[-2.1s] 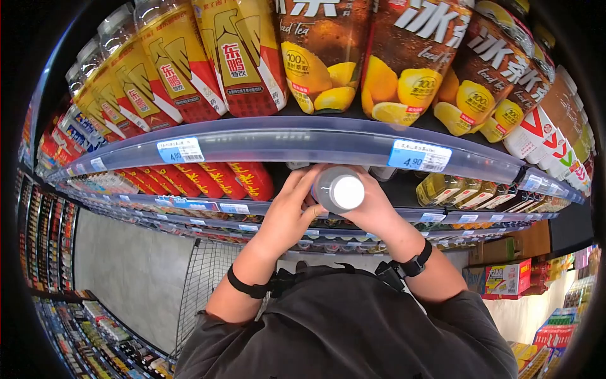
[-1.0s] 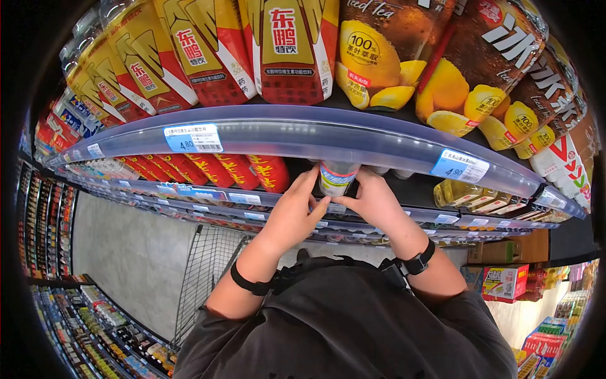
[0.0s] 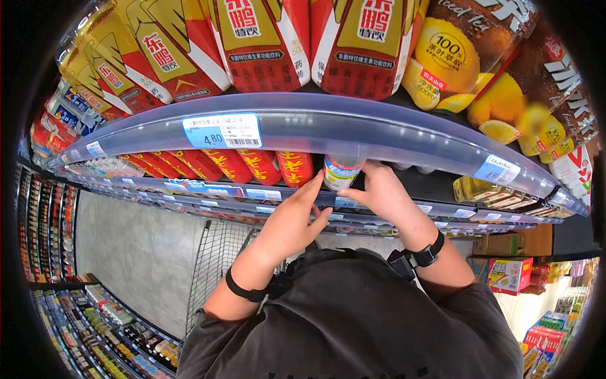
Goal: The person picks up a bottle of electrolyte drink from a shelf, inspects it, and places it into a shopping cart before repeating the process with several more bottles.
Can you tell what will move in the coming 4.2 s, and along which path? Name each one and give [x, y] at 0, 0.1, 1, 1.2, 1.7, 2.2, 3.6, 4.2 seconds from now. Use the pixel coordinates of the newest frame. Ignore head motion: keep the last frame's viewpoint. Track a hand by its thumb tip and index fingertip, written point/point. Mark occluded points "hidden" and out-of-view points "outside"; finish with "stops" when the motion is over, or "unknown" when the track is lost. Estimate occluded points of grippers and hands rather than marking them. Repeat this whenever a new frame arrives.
blue-label electrolyte drink bottle: [341, 171] [342, 169] [343, 158] stops
left hand: [329, 213]/[321, 170] [328, 215]/[321, 171] [312, 296]/[304, 282] [311, 325]/[303, 314] outside/[266, 372] outside [232, 349]/[232, 345] [257, 316]/[255, 317]
right hand: [343, 195]/[350, 163] [345, 195]/[352, 163] [435, 260]/[431, 251] [431, 270]/[427, 263] [392, 293]/[385, 287] [306, 360]/[300, 353] [233, 326]/[237, 325] [257, 312]/[262, 308]

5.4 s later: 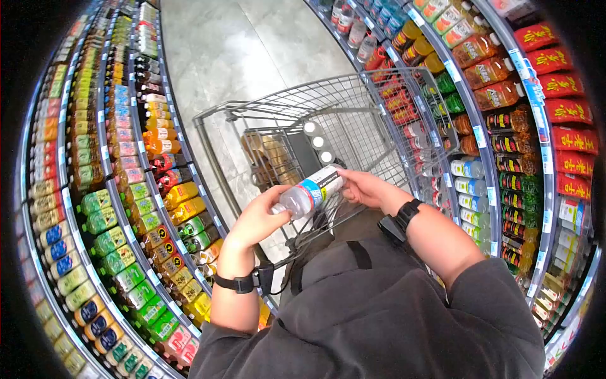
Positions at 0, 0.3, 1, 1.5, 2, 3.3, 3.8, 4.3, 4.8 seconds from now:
blue-label electrolyte drink bottle: [311, 193] [290, 236] [379, 345] [478, 332] [532, 305] [566, 254] [563, 248] [568, 239] [569, 233]
left hand: [288, 215]/[291, 191] [257, 262]/[260, 229] [396, 341]/[376, 327] [507, 320]/[502, 312] [523, 315]/[535, 294] [559, 251]/[568, 236] [556, 249]/[562, 234] [557, 240]/[564, 229] [558, 235]/[566, 225]
right hand: [337, 170]/[331, 180] [336, 203]/[321, 206] [382, 350]/[382, 319] [455, 339]/[463, 314] [516, 313]/[522, 297] [559, 258]/[561, 251] [552, 253]/[556, 249] [557, 244]/[560, 239] [557, 238]/[560, 231]

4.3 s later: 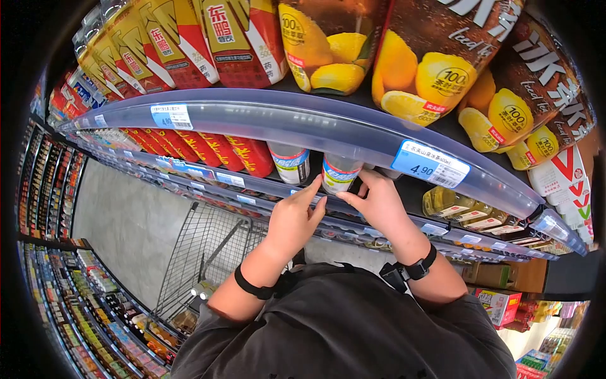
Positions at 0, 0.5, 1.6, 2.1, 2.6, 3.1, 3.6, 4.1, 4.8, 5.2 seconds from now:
blue-label electrolyte drink bottle: [340, 171] [327, 168] [327, 161] [327, 161] [327, 161] [327, 161] [327, 161] [327, 161] [327, 161] [327, 167]
left hand: [324, 201]/[320, 176] [312, 200]/[309, 176] [270, 261]/[271, 252] [246, 299]/[248, 290] [192, 330]/[194, 322] [179, 337]/[181, 331] [168, 343]/[171, 337] [182, 331]/[185, 325] [280, 227]/[284, 201] [310, 210]/[309, 174]
right hand: [340, 198]/[352, 177] [329, 194]/[340, 171] [390, 254]/[390, 251] [385, 271]/[386, 267] [333, 313]/[334, 309] [300, 351]/[302, 346] [279, 350]/[283, 345] [306, 288]/[310, 278] [347, 203]/[353, 184] [338, 192]/[345, 164]

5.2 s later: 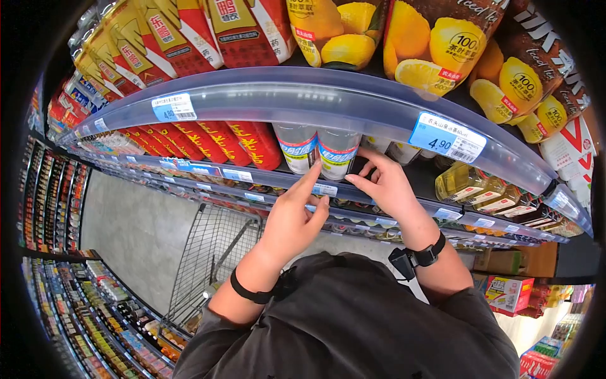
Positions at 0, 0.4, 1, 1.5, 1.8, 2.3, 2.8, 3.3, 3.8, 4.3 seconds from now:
left hand: [323, 199]/[319, 162] [323, 198]/[322, 167] [327, 192]/[320, 160] [330, 198]/[319, 162] [329, 202]/[319, 163] [236, 231]/[241, 212] [185, 297]/[191, 288] [188, 329]/[191, 321] [174, 338]/[176, 331] [176, 338]/[176, 331]
right hand: [350, 180]/[355, 151] [343, 179]/[349, 148] [341, 180]/[351, 151] [339, 179]/[353, 152] [341, 179]/[353, 149] [393, 199]/[399, 178] [330, 283]/[337, 265] [316, 336]/[320, 323] [277, 341]/[280, 328] [214, 318]/[212, 305]

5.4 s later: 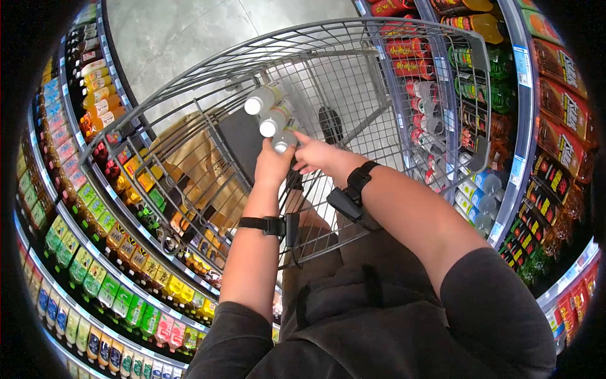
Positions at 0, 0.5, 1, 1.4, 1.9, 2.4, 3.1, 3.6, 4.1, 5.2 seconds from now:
green-label electrolyte drink bottle: [285, 140] [292, 154] [296, 235] outside outside outside [477, 369] [502, 364] [522, 347] [527, 339]
left hand: [293, 146]/[271, 140] [291, 164]/[278, 155] [271, 282]/[264, 245] outside outside outside [464, 371]/[477, 361] [494, 358]/[510, 355] [516, 340]/[530, 336] [519, 335]/[529, 326]
right hand: [295, 158]/[294, 133] [300, 163]/[301, 142] [337, 181]/[324, 197] [342, 355]/[323, 331] outside outside/[420, 373] [461, 369]/[474, 357] [492, 362]/[508, 356] [514, 345]/[525, 340] [516, 335]/[524, 329]

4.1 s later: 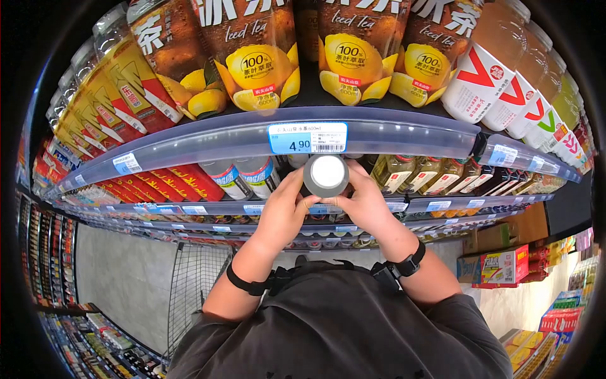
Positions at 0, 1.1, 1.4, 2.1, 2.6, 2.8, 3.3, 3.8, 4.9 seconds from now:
green-label electrolyte drink bottle: [326, 176] [312, 174] [302, 176] [295, 176] [295, 169] stops
left hand: [315, 201]/[309, 168] [306, 201]/[297, 183] [295, 203]/[286, 186] [292, 206]/[284, 188] [283, 212]/[280, 197] [275, 230]/[275, 220] [279, 287]/[275, 277] [227, 335]/[228, 338] outside
right hand: [324, 202]/[328, 165] [320, 198]/[327, 174] [313, 196]/[319, 175] [307, 196]/[313, 172] [345, 206]/[341, 190] [372, 229]/[370, 223] [397, 260]/[396, 263] [351, 285]/[355, 290] [202, 378]/[208, 378]

